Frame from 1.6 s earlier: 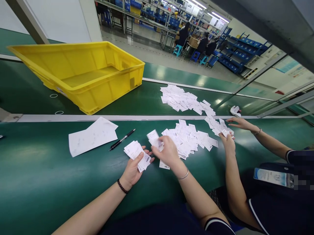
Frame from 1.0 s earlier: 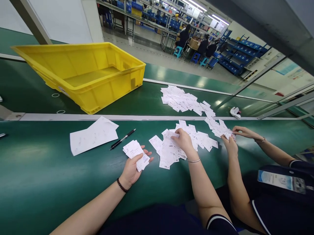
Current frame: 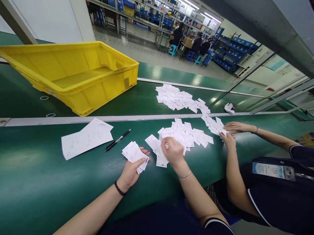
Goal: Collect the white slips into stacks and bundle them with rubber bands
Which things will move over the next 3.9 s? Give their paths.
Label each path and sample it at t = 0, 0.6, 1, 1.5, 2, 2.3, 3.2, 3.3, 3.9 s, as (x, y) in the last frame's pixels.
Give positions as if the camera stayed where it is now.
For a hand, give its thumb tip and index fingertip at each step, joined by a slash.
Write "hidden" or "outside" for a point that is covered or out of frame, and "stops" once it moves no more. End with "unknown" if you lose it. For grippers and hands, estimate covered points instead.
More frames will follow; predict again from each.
stack of white slips: (135, 156) (137, 157) (145, 167) (141, 161) (138, 159) (137, 159) (141, 160) stops
left hand: (146, 157)/(143, 149) (146, 157)/(145, 150) (153, 167)/(154, 160) (149, 162)/(149, 155) (145, 157)/(146, 152) (146, 157)/(146, 152) (142, 154)/(146, 152) (144, 158)/(146, 152) (146, 159)/(147, 153)
right hand: (163, 141)/(162, 145) (181, 146)/(185, 141) (152, 157)/(153, 156) (173, 136)/(176, 135) (169, 143)/(171, 137) (174, 141)/(176, 137) (153, 166)/(152, 142) (144, 178)/(143, 152) (179, 157)/(179, 142)

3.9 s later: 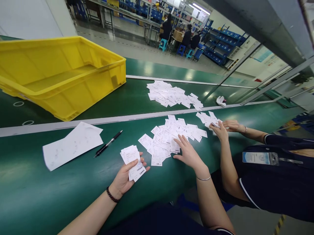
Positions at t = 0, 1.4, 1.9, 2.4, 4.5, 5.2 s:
stack of white slips: (133, 163) (139, 167) (133, 165) (128, 163) hidden hidden
left hand: (139, 160)/(141, 154) (142, 169)/(145, 159) unknown

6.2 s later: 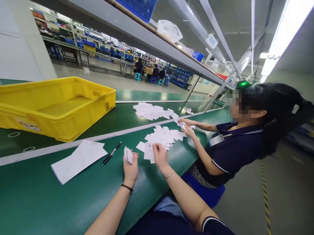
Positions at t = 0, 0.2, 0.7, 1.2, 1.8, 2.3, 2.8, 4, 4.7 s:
right hand: (155, 144)/(152, 145) (151, 145)/(149, 147) (142, 151)/(139, 153) (162, 146)/(160, 146) (159, 159)/(154, 150) (151, 148)/(151, 149) (153, 141)/(152, 137) (159, 136)/(159, 135) (155, 139)/(155, 137)

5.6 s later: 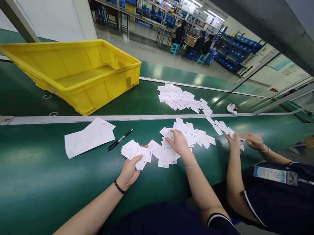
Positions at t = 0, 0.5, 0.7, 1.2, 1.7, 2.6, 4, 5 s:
stack of white slips: (136, 154) (138, 155) (139, 155) (136, 154) (136, 156) (131, 176) (131, 180) (129, 183)
left hand: (144, 154)/(144, 148) (149, 159)/(145, 149) (150, 161)/(147, 150) (146, 156)/(144, 150) (144, 155)/(144, 148) (138, 189)/(129, 159) (140, 188)/(120, 156) (139, 189)/(123, 157)
right hand: (165, 140)/(167, 133) (165, 142)/(163, 145) (146, 159)/(143, 163) (179, 133)/(183, 128) (142, 166)/(142, 156) (125, 196)/(131, 164) (125, 197)/(119, 180) (128, 196)/(121, 190)

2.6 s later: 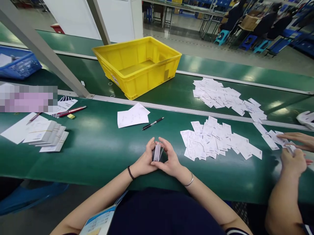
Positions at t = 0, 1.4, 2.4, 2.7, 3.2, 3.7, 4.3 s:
stack of white slips: (158, 152) (158, 155) (156, 157) (157, 158) (159, 160) (157, 157) (170, 143)
left hand: (162, 165)/(158, 139) (163, 164)/(151, 135) (162, 165)/(154, 136) (161, 165)/(154, 136) (164, 169)/(157, 139) (161, 159)/(156, 136) (171, 144)/(167, 128)
right hand: (152, 165)/(161, 142) (152, 166)/(150, 151) (154, 166)/(150, 159) (154, 166)/(150, 158) (157, 168)/(152, 163) (152, 167)/(153, 159) (169, 144)/(168, 135)

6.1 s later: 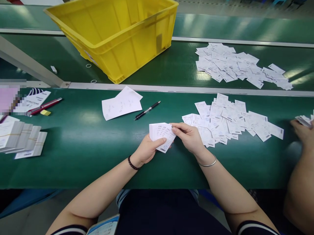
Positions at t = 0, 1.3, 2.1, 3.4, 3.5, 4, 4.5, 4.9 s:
stack of white slips: (162, 136) (162, 137) (154, 129) (162, 137) (161, 137) (160, 135) (143, 121) (144, 121)
white printed slip: hidden hidden (164, 142) (152, 164) stops
left hand: (168, 138)/(168, 129) (168, 138)/(171, 136) (162, 130)/(163, 126) (169, 139)/(169, 134) (169, 139)/(169, 133) (167, 139)/(166, 131) (150, 119)/(151, 117) (147, 118)/(150, 116)
right hand: (173, 129)/(170, 126) (173, 128)/(175, 133) (171, 129)/(173, 130) (172, 130)/(173, 133) (171, 130)/(172, 132) (170, 132)/(171, 129) (165, 140)/(169, 140) (162, 144)/(163, 145)

